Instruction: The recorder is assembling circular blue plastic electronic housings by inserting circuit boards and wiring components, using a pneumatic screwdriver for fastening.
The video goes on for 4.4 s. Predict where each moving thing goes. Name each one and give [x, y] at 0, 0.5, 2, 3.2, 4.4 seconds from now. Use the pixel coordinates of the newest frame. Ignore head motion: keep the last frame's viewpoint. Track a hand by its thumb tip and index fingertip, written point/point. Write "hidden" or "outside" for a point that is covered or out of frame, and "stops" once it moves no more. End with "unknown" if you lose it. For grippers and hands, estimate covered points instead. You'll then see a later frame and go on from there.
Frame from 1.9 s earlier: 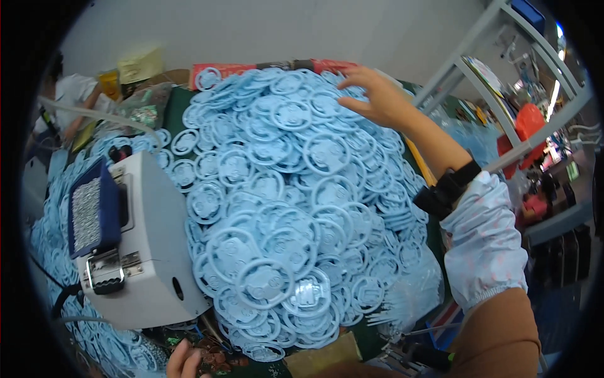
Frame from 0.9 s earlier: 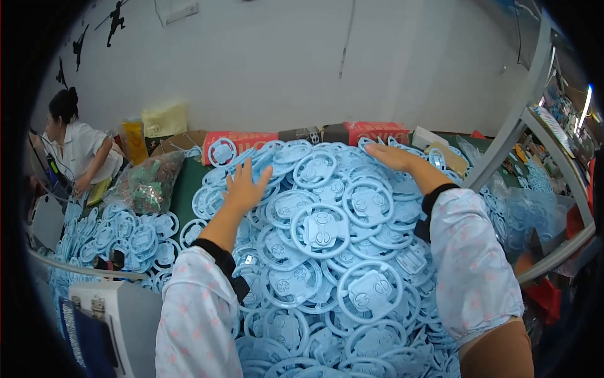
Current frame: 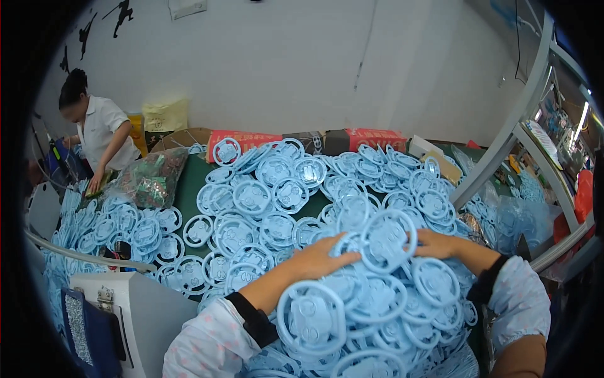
heap of round blue plastic housings: [363, 283] [378, 290] [338, 271] [360, 264] [376, 270]
left hand: [358, 258]/[346, 236] [358, 237]/[357, 234] [339, 256]/[326, 245] [323, 261]/[309, 253] [316, 260]/[307, 251]
right hand: [405, 255]/[396, 238] [442, 210]/[437, 207] [373, 175]/[371, 165] [412, 201]/[418, 193] [441, 248]/[441, 231]

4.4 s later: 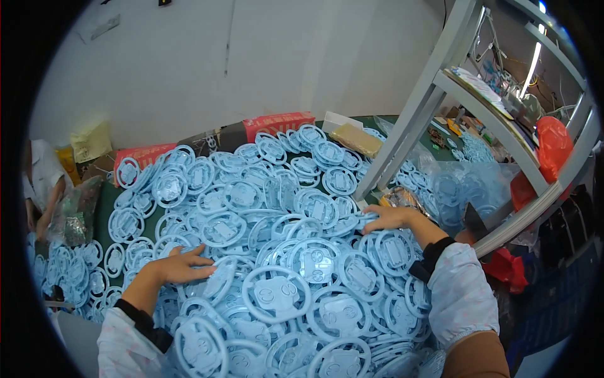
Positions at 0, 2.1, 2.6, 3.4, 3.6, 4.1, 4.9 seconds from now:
heap of round blue plastic housings: [297, 269] [262, 305] stops
left hand: [216, 273]/[214, 263] outside outside unknown

